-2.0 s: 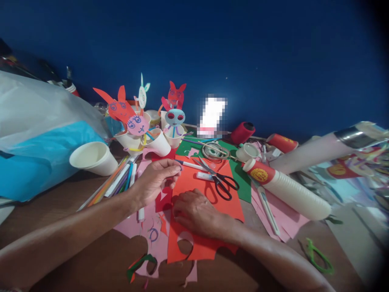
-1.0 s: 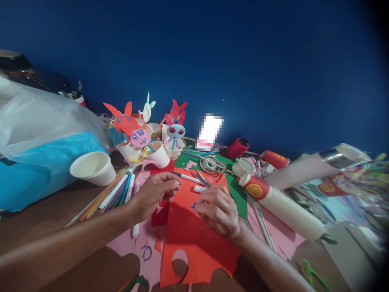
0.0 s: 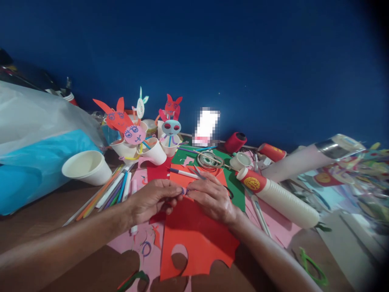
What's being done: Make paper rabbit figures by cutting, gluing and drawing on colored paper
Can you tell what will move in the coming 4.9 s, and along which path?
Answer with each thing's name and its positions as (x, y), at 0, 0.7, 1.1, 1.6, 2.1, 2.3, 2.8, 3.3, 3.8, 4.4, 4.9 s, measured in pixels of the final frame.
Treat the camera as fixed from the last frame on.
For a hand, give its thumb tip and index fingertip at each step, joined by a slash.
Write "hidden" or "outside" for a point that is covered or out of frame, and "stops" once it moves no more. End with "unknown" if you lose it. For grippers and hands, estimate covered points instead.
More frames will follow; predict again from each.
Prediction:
right hand: (198, 196)/(188, 198) (192, 188)/(187, 187) (186, 192)/(188, 196) (187, 192)/(189, 196) (187, 192)/(189, 196) (187, 192)/(189, 197) (187, 193)/(189, 197) (187, 194)/(189, 198) (187, 195)/(188, 200) (186, 190)/(187, 197) (185, 192)/(187, 199)

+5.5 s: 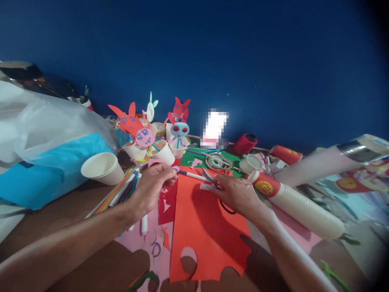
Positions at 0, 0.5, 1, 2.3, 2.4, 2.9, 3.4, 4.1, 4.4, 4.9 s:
black-handled scissors: (215, 184) (220, 188) (223, 187) (216, 172) (213, 180) (204, 186) (201, 179) (177, 189) (180, 193) (194, 185)
small pink paper eye cutout: (176, 170) (178, 172) (183, 175) (174, 166) (174, 165) (177, 169) (176, 165) (183, 177) (186, 181) (175, 167)
left hand: (176, 171)/(174, 176) (177, 175)/(175, 179) (181, 179)/(180, 183) (175, 167)/(173, 174) (176, 167)/(173, 175) (179, 171)/(174, 179) (176, 168)/(175, 171) (182, 176)/(183, 178) (187, 182)/(188, 185) (175, 169)/(175, 172)
right hand: (212, 187)/(215, 184) (224, 190)/(221, 187) (231, 189)/(225, 189) (230, 181)/(217, 172) (221, 189)/(209, 181) (212, 194)/(202, 191) (208, 185)/(199, 185) (185, 207)/(174, 195) (190, 225)/(172, 201) (190, 209)/(190, 184)

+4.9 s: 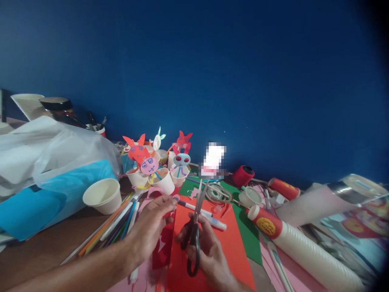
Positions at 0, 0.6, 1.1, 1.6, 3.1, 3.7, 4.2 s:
black-handled scissors: (195, 221) (186, 225) stops
small pink paper eye cutout: (176, 199) (180, 203) stops
left hand: (177, 200)/(176, 204) (180, 205)/(178, 209) (180, 207)/(178, 210) (180, 208)/(181, 210) (180, 207)/(179, 208) (180, 208)/(179, 210) (180, 208)/(179, 211)
right hand: (190, 249)/(190, 218) (190, 260)/(181, 226) (186, 257)/(181, 224) (186, 255)/(180, 226) (187, 251)/(181, 225) (185, 255)/(180, 227) (181, 251)/(181, 223)

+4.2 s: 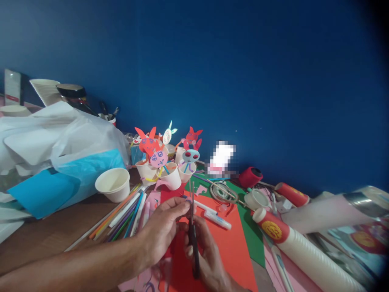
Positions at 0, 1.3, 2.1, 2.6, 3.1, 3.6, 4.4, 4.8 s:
right hand: (189, 245)/(188, 218) (189, 245)/(189, 221) (189, 245)/(189, 222) (192, 247)/(189, 222) (194, 248)/(190, 223) (196, 248)/(189, 224) (198, 249)/(190, 225) (198, 252)/(190, 226)

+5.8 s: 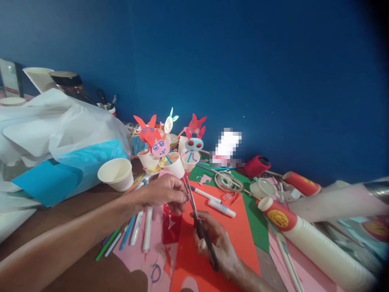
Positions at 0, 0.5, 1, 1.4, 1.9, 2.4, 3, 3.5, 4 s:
black-handled scissors: (196, 216) (198, 215) (204, 216) (212, 214) (225, 216) (223, 224) (222, 231) (238, 228) (238, 228)
small pink paper eye cutout: (188, 197) (186, 197) (187, 198) (188, 198) (183, 173) (185, 179) (192, 189) (198, 192) (202, 191)
left hand: (188, 198)/(186, 202) (186, 198)/(185, 201) (188, 200)/(187, 204) (190, 198)/(186, 203) (184, 175)/(182, 179) (188, 179)/(183, 181) (192, 189)/(191, 193) (199, 194)/(199, 199) (201, 195)/(201, 195)
right hand: (197, 240)/(191, 218) (198, 238)/(193, 215) (207, 237)/(199, 213) (213, 230)/(205, 211) (247, 237)/(229, 226) (244, 237)/(229, 225) (233, 233)/(235, 234) (204, 189)/(201, 196) (206, 191)/(205, 193)

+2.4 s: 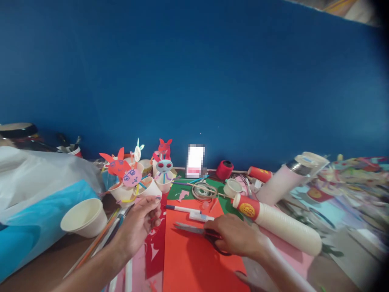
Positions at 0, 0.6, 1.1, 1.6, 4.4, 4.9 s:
black-handled scissors: (204, 232) (206, 240) (217, 231) stops
small pink paper eye cutout: (159, 200) (168, 207) (175, 208) (178, 206) (177, 213) (174, 216)
left hand: (162, 199)/(158, 203) (168, 208)/(169, 211) (175, 210)/(176, 215) (177, 210)/(177, 211) unknown
right hand: (222, 237)/(209, 232) (215, 238)/(217, 239) (179, 204)/(178, 212) (182, 205)/(182, 208) (177, 210)/(179, 215) (174, 213)/(178, 218)

